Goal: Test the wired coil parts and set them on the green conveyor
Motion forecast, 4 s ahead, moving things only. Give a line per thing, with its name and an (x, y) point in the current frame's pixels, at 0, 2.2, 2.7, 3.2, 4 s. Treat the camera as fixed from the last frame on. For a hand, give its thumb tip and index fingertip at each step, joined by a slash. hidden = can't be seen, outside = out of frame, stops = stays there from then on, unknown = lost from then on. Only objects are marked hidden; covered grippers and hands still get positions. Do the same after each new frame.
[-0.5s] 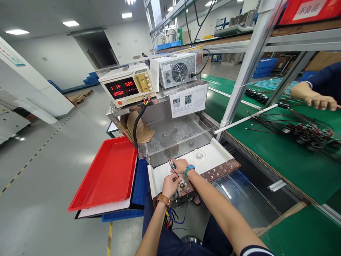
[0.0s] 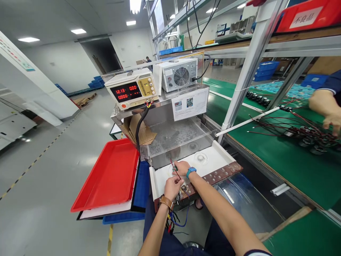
coil part with red and black wires: hidden hidden hidden outside (177, 170)
left hand: (183, 180)/(183, 182) (180, 175)/(179, 173) unknown

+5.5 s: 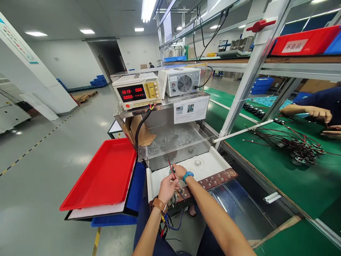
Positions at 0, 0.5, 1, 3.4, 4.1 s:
coil part with red and black wires: hidden hidden hidden outside (171, 170)
left hand: (180, 178)/(179, 181) (179, 182)/(180, 183) (179, 183)/(180, 184) (183, 177)/(180, 171) (148, 196)/(150, 200)
right hand: (172, 174)/(172, 169) (171, 175)/(172, 169) (171, 174)/(172, 169) outside (168, 175)/(173, 169)

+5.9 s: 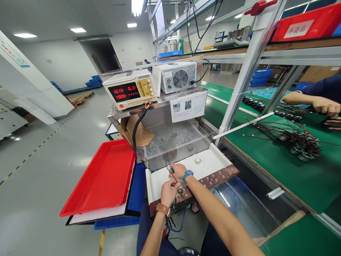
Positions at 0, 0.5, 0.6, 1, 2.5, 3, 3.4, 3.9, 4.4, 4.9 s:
coil part with red and black wires: hidden hidden hidden hidden hidden hidden outside (180, 171) (167, 173) (171, 171)
right hand: (170, 175)/(172, 168) (170, 176)/(172, 169) (170, 176)/(171, 169) (170, 175)/(171, 170) outside unknown

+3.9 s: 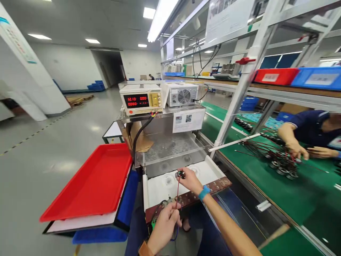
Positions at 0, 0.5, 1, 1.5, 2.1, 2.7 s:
coil part with red and black wires: (181, 174) (166, 177) (170, 176) stops
left hand: (180, 208)/(182, 208) (169, 220)/(172, 230) (172, 184)/(172, 187) (177, 189)/(178, 191) stops
right hand: (178, 177)/(178, 172) (164, 176)/(169, 177) (168, 181)/(168, 177) stops

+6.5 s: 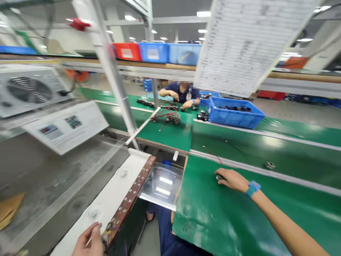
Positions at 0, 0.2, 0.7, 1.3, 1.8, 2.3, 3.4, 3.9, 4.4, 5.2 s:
coil part with red and black wires: (220, 177) (188, 182) (78, 253) (83, 224) (88, 220) (85, 221) (86, 219) (86, 219) (86, 220) (135, 146)
left hand: (99, 224)/(100, 223) (118, 219)/(113, 206) outside outside outside outside (101, 225)/(102, 234) (102, 223)/(103, 234) (101, 226)/(103, 235) (89, 223)/(91, 221)
right hand: (220, 181)/(215, 177) (187, 188)/(178, 183) (91, 251)/outside (92, 221)/(84, 230) (88, 229)/(85, 219) (88, 229)/(90, 217) (88, 227)/(90, 216) (88, 226)/(89, 216) (88, 227)/(88, 219) (133, 146)/(137, 146)

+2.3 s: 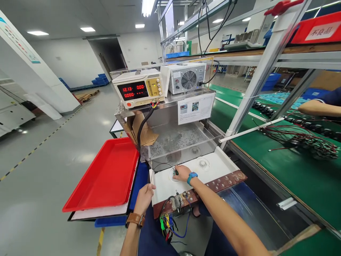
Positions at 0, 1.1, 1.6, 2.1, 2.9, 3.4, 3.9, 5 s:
coil part with red and black wires: (176, 172) (177, 171) (177, 172) (176, 172) (233, 148) (333, 166) hidden hidden
coil part with red and black wires: outside outside outside outside outside outside outside (174, 173)
left hand: (153, 183)/(155, 189) (184, 185)/(183, 192) (185, 185)/(183, 192) (184, 186)/(182, 193) (184, 179)/(180, 177) unknown
right hand: (174, 177)/(176, 172) (174, 176)/(176, 170) (175, 176)/(176, 170) (174, 176)/(176, 171) (232, 147)/(234, 149) (330, 169)/(338, 163) outside (169, 177)/(175, 170)

